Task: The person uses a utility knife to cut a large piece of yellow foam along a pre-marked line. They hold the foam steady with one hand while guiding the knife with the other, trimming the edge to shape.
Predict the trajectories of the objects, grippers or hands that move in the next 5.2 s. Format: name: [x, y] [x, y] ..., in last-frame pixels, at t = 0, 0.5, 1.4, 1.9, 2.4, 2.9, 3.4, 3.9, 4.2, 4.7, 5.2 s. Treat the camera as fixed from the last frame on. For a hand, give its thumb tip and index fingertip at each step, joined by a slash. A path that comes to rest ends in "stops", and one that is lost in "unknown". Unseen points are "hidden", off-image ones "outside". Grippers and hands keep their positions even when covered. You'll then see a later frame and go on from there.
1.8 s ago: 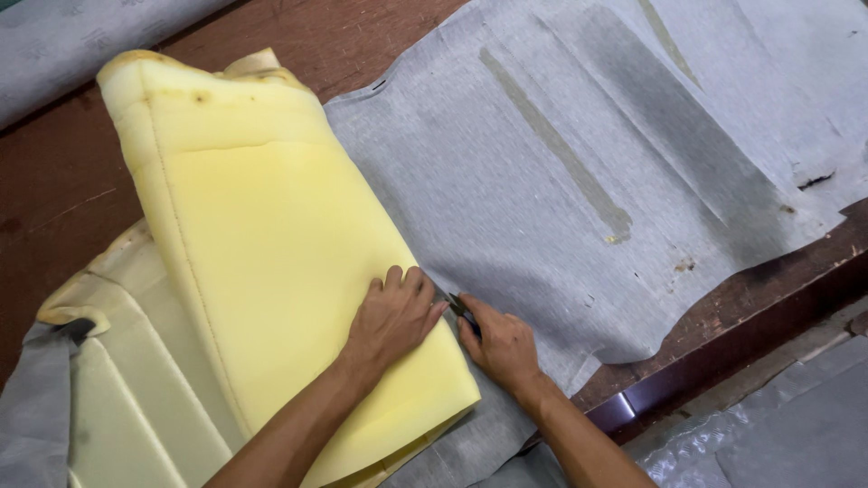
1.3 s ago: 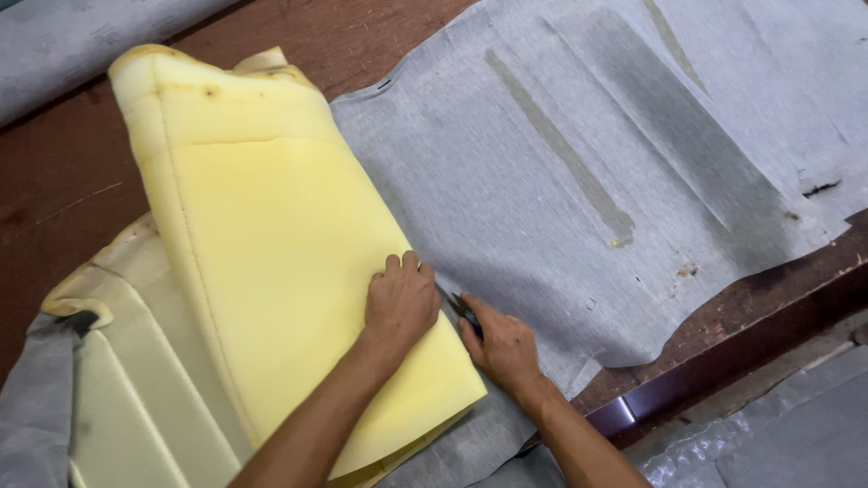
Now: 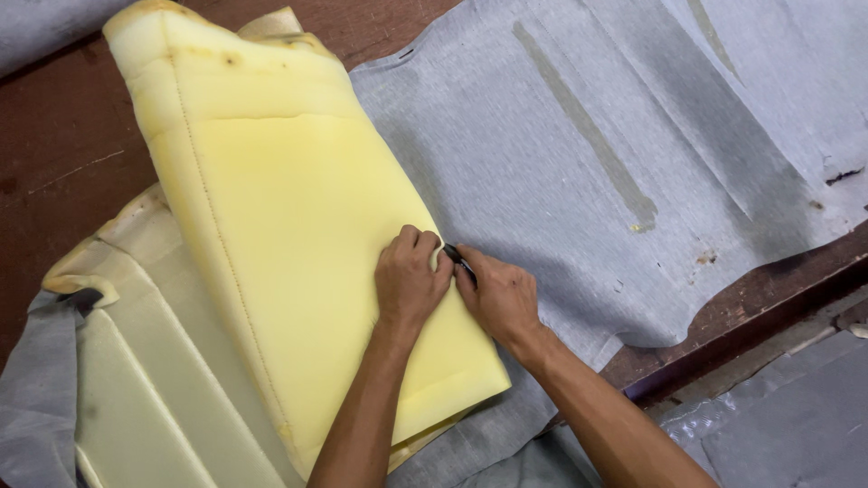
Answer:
black thread snips: [460, 262] [456, 257] [453, 252] [458, 252] [453, 248] [451, 249] [450, 252] [497, 255] [484, 254] [495, 265] [486, 270]
large yellow foam piece: [301, 233] [300, 232] [301, 234] [300, 236] [298, 240] [300, 240] [301, 243] [301, 249] [315, 243] stops
right hand: [459, 268]/[458, 246] [458, 269]/[460, 251] [455, 261]/[457, 244] [460, 261]/[462, 244] [456, 261]/[458, 237] [451, 259]/[456, 242] [451, 263]/[455, 246] [488, 259]/[498, 236] [478, 267]/[486, 240] [487, 275]/[498, 248] [481, 281]/[490, 253]

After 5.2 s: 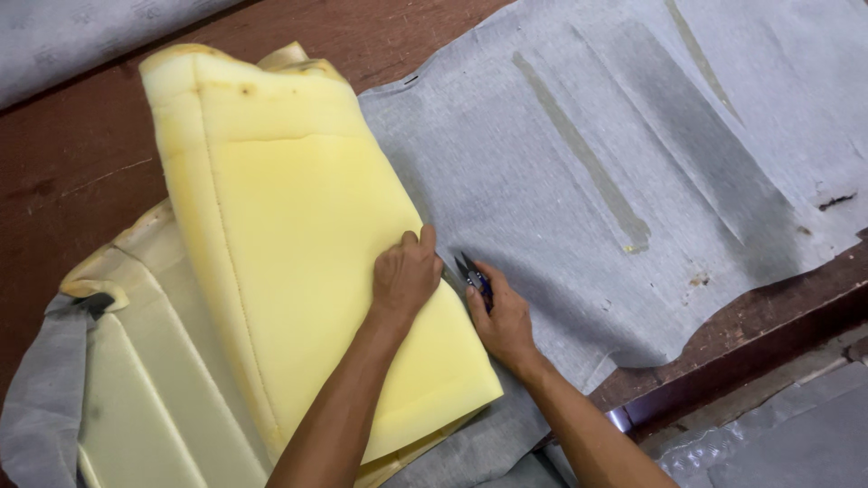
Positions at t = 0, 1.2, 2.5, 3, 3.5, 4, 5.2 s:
black thread snips: [475, 278] [445, 254] [445, 262] [446, 260] [446, 260] [443, 253] [443, 247]
right hand: [470, 288]/[478, 261] [447, 268]/[451, 244] [459, 259]/[449, 283] [457, 256]/[444, 276] [459, 258]/[444, 277] [454, 246]/[443, 267] [452, 245]/[437, 260]

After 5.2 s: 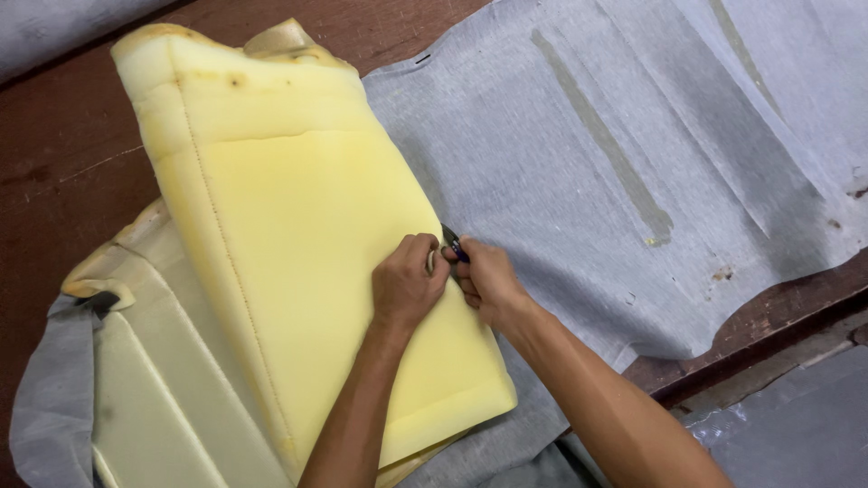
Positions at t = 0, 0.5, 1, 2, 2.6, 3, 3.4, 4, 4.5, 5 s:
black thread snips: [454, 245] [481, 252] [482, 256] [483, 263] [486, 264] [472, 258] [453, 240] [444, 238] stops
left hand: [438, 253]/[434, 248] [450, 252]/[427, 237] [438, 238]/[430, 229] [443, 238]/[429, 226] [434, 223]/[428, 223] [432, 231]/[419, 233] [434, 233]/[422, 235] stops
right hand: [464, 243]/[448, 259] [494, 250]/[474, 265] [495, 254]/[473, 271] [494, 261]/[474, 278] [499, 261]/[479, 281] [486, 255]/[466, 277] [453, 255]/[457, 227] [447, 250]/[449, 229] stops

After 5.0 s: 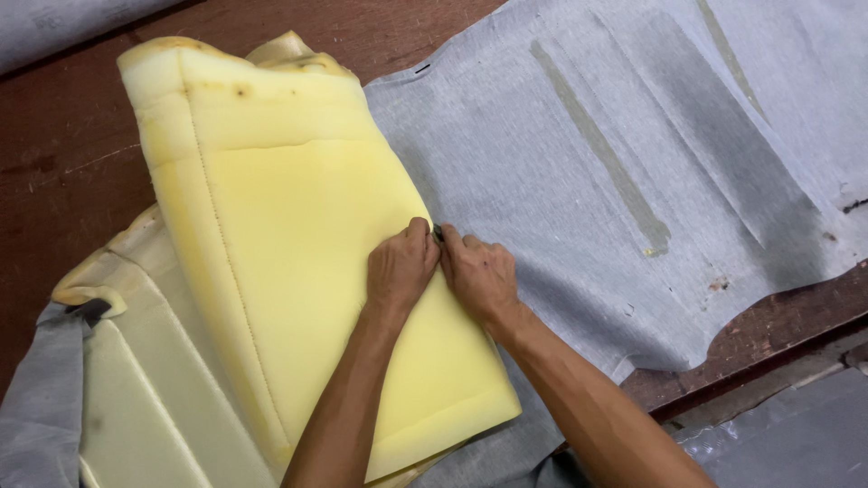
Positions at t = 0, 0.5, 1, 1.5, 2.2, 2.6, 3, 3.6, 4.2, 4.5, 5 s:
black thread snips: [439, 235] [474, 242] [486, 251] [527, 262] [566, 271] [486, 254] [478, 260] [472, 258] [472, 256] [468, 255] [456, 250]
large yellow foam piece: [312, 255] [311, 265] [319, 266] [317, 275] [337, 284] [349, 283] [345, 284] stops
left hand: [432, 237]/[421, 238] [437, 241]/[416, 237] [428, 229]/[421, 227] [430, 238]/[423, 228] [439, 241]/[434, 238] [443, 248]/[438, 243] [445, 251]/[439, 246] stops
right hand: [442, 247]/[445, 226] [469, 253]/[475, 227] [480, 257]/[487, 233] [518, 267]/[527, 243] [558, 276]/[563, 251] [486, 267]/[485, 238] [474, 269]/[476, 243] [467, 266]/[471, 240] [466, 263]/[472, 240] [465, 263]/[468, 241] [458, 259]/[459, 233]

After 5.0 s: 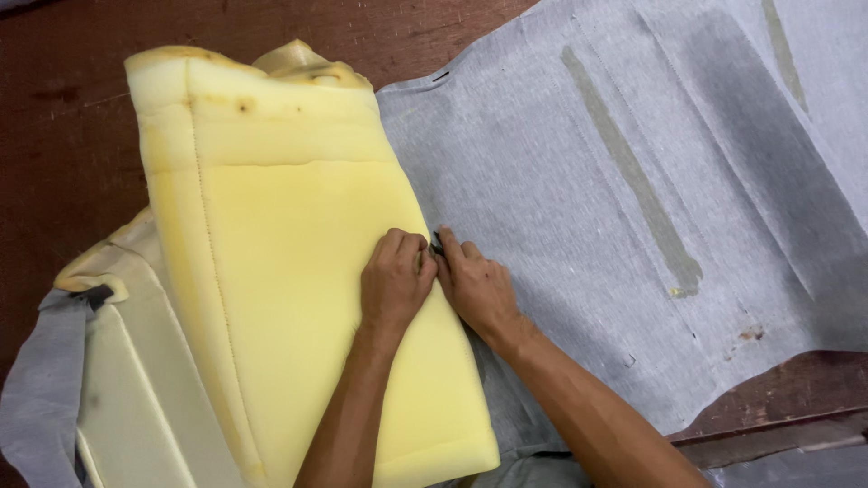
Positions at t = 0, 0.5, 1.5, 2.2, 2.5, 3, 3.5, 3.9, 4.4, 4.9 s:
black thread snips: [438, 248] [435, 247] [438, 242] [475, 236] [488, 236] [445, 243] [444, 242] stops
large yellow foam piece: [308, 271] [307, 271] [313, 271] [316, 274] [318, 273] [314, 285] stops
left hand: [426, 251]/[422, 247] [426, 250]/[422, 247] [427, 252]/[424, 246] [437, 249]/[426, 239] [430, 237]/[424, 221] [403, 251]/[416, 239] stops
right hand: [438, 259]/[444, 230] [439, 259]/[443, 240] [438, 253]/[441, 233] [469, 238]/[471, 220] [481, 235]/[488, 216] [443, 251]/[443, 227] stops

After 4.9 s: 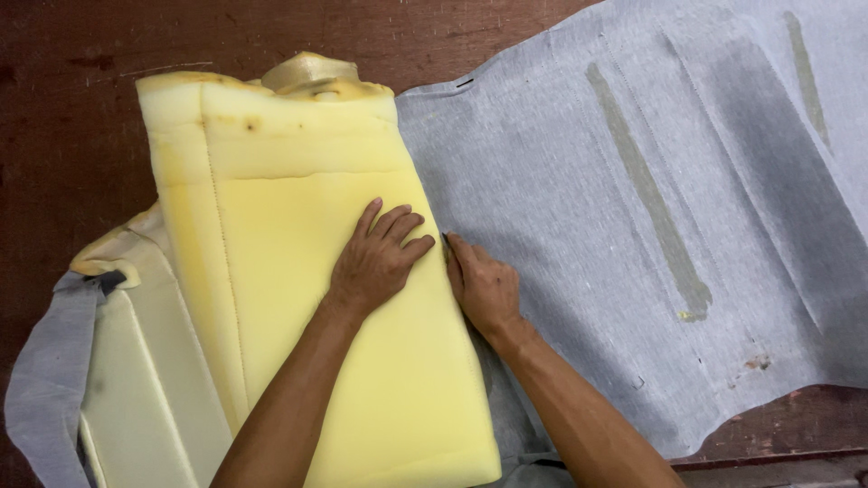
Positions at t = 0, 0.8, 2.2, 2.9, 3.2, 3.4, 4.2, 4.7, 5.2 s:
left hand: [412, 249]/[426, 241] [416, 244]/[422, 243] [413, 257]/[435, 243] [422, 252]/[431, 238] [428, 250]/[427, 243] [425, 245]/[428, 236] [427, 243]/[428, 234] [422, 248]/[425, 231] [429, 229]/[421, 221]

